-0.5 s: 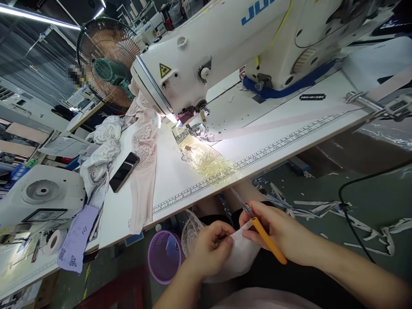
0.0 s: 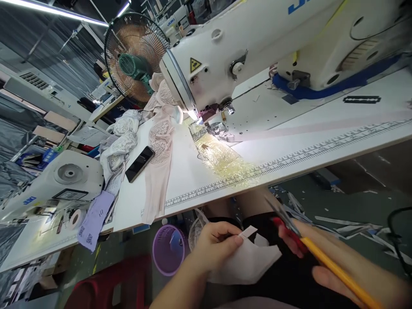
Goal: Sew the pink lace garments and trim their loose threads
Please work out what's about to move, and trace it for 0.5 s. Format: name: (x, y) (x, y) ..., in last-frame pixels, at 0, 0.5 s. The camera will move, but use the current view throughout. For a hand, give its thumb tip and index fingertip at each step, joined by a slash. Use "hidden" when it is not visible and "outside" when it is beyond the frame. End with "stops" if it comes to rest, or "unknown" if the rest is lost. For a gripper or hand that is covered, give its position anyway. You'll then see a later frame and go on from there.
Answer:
scissors with red and orange handles: (301, 240) (282, 263)
right hand: (305, 267)/(281, 229) (289, 289)/(290, 284)

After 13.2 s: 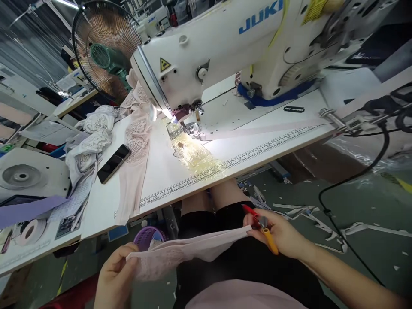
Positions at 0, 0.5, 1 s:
scissors with red and orange handles: (263, 226) (272, 224) (231, 213)
pink lace bra piece: (187, 251) (203, 253) (205, 226)
left hand: (136, 254)/(134, 261) (151, 241)/(148, 246) (170, 226)/(170, 231)
right hand: (244, 230)/(250, 229) (255, 225)/(259, 224) (226, 216)/(226, 213)

